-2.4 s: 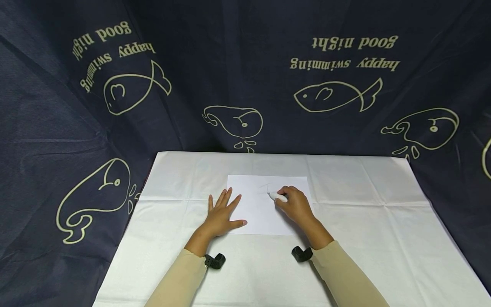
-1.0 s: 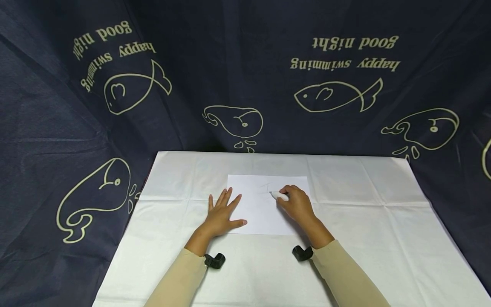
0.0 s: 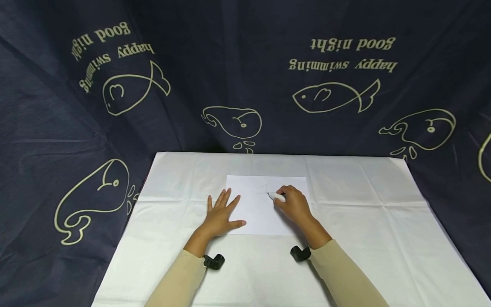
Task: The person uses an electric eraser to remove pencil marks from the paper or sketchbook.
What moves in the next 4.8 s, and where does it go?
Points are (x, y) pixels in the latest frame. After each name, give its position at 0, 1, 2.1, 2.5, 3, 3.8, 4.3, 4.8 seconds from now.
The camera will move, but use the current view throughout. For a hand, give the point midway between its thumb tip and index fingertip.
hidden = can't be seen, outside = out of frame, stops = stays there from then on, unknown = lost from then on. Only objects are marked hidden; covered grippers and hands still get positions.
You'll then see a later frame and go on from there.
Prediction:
white electric eraser: (277, 196) (278, 196) (282, 196) (279, 197) (284, 196) (282, 196) (283, 196) (288, 195)
right hand: (281, 197) (283, 198) (286, 197) (284, 198) (288, 198) (287, 197) (288, 198) (293, 197)

